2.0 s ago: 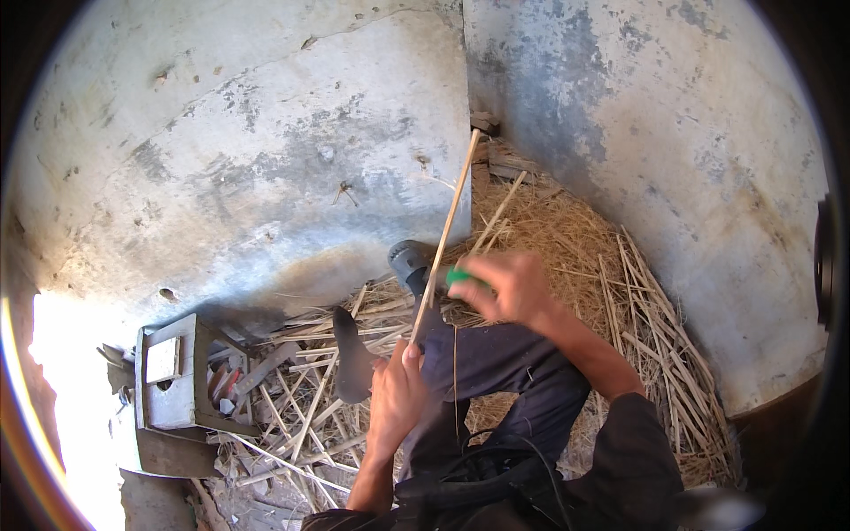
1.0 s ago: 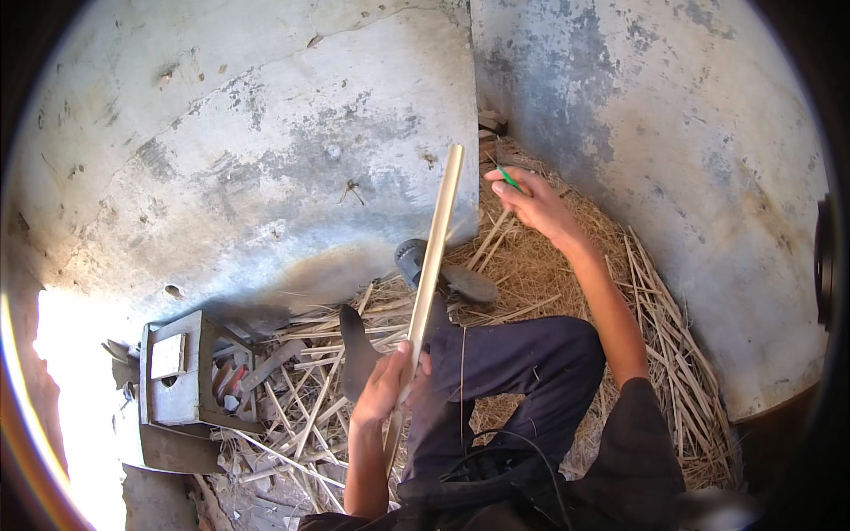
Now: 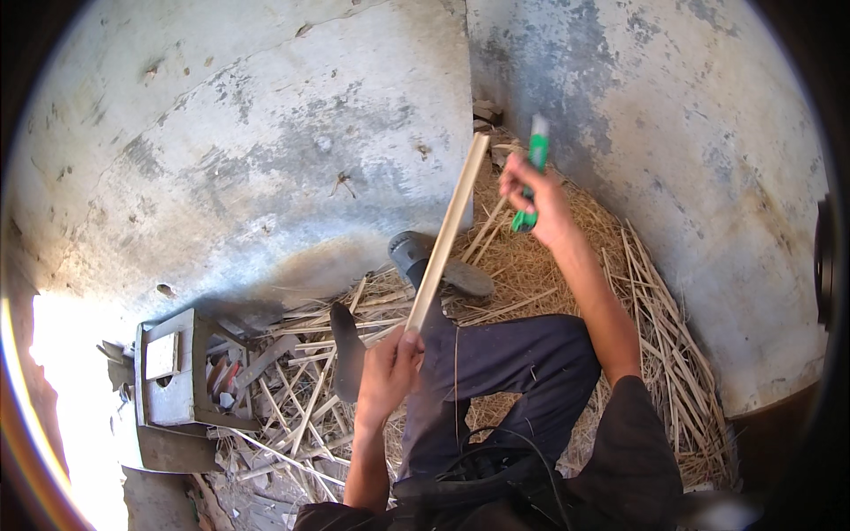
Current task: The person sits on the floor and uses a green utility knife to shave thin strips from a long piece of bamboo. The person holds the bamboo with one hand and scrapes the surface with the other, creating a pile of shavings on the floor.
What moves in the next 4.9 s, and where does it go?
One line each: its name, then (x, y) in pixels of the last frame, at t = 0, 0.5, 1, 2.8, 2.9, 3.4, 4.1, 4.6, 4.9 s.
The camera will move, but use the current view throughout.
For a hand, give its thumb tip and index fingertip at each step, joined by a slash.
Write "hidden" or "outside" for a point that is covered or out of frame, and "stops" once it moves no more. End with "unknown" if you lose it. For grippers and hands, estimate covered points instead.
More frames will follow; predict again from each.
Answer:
long bamboo strip: (429, 283) (342, 340) (343, 236) (456, 272) (453, 274) (450, 275) (440, 276) (454, 259) (437, 246)
green utility knife: (533, 175) (520, 181) (472, 253) (514, 209) (513, 210) (502, 213) (496, 215) (496, 226) (470, 257)
left hand: (410, 332)/(420, 353) (368, 336)/(364, 338) (374, 252)/(367, 236) (421, 358)/(442, 367) (410, 353)/(437, 375) (424, 361)/(447, 377) (414, 361)/(439, 358) (422, 346)/(449, 344) (411, 335)/(433, 330)
right hand: (514, 161)/(507, 172) (495, 197)/(508, 192) (454, 280)/(441, 280) (475, 219)/(460, 214) (473, 221)/(460, 216) (465, 231)/(461, 228) (472, 224)/(461, 213) (461, 240)/(458, 241) (456, 270)/(460, 260)

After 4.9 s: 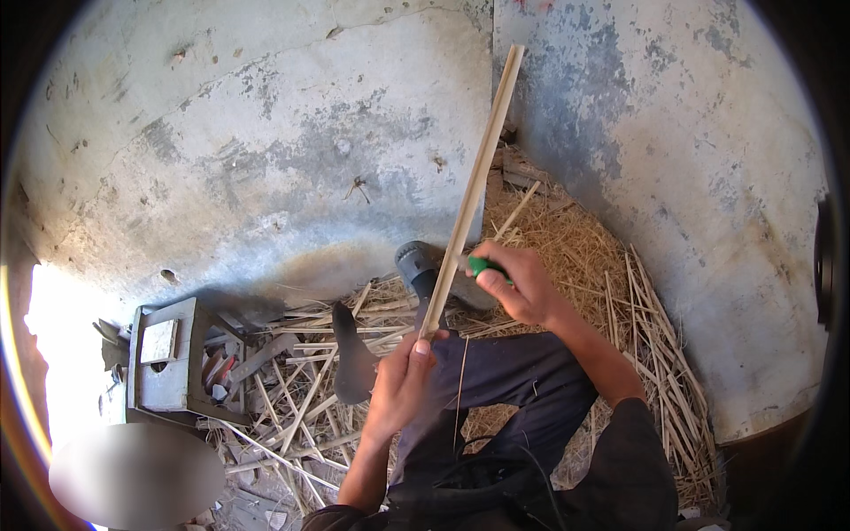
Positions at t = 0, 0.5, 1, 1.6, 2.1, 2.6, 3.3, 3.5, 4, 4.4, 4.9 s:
long bamboo strip: (453, 255) (437, 242) (437, 246) (438, 250) (436, 251) (438, 253) (453, 308) (450, 317) (420, 277) (428, 250) (423, 241)
green utility knife: (485, 268) (453, 312) (452, 312) (455, 306) (453, 307) (456, 307) (535, 198) (557, 179) (538, 194) (462, 300) (450, 315)
left hand: (421, 339)/(441, 336) (420, 334)/(423, 323) (420, 337)/(415, 333) (416, 343)/(411, 338) (415, 346)/(409, 341) (418, 351)/(411, 343) (420, 402)/(413, 399) (413, 409)/(409, 406) (398, 367)/(415, 375) (409, 342)/(418, 354) (409, 336)/(424, 345)
right hand: (471, 279)/(474, 271) (441, 330)/(451, 304) (440, 329)/(449, 302) (442, 321)/(456, 295) (442, 322)/(456, 296) (448, 305)/(462, 283) (521, 200)/(518, 199) (548, 176)/(545, 180) (528, 197)/(524, 186) (452, 316)/(458, 290) (438, 330)/(445, 307)

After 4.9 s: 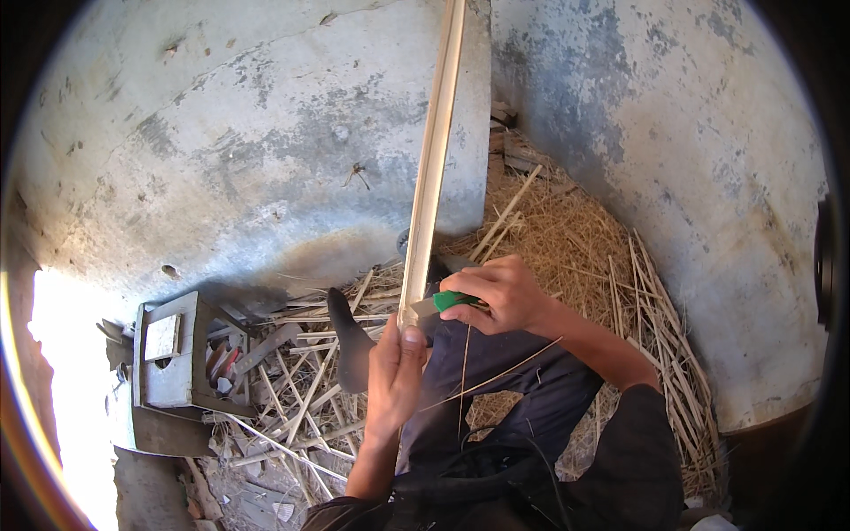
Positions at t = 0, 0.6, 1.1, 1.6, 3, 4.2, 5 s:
long bamboo strip: (422, 226) (430, 247) (435, 262) (436, 277) (438, 241) stops
green utility knife: (452, 301) (452, 298) (484, 238) (488, 235) (459, 295) (453, 303) (457, 296)
right hand: (440, 317)/(447, 292) (443, 310)/(451, 287) (468, 254)/(476, 236) (476, 247)/(484, 230) (449, 312)/(453, 289) (440, 320)/(452, 295) (443, 310)/(457, 288)

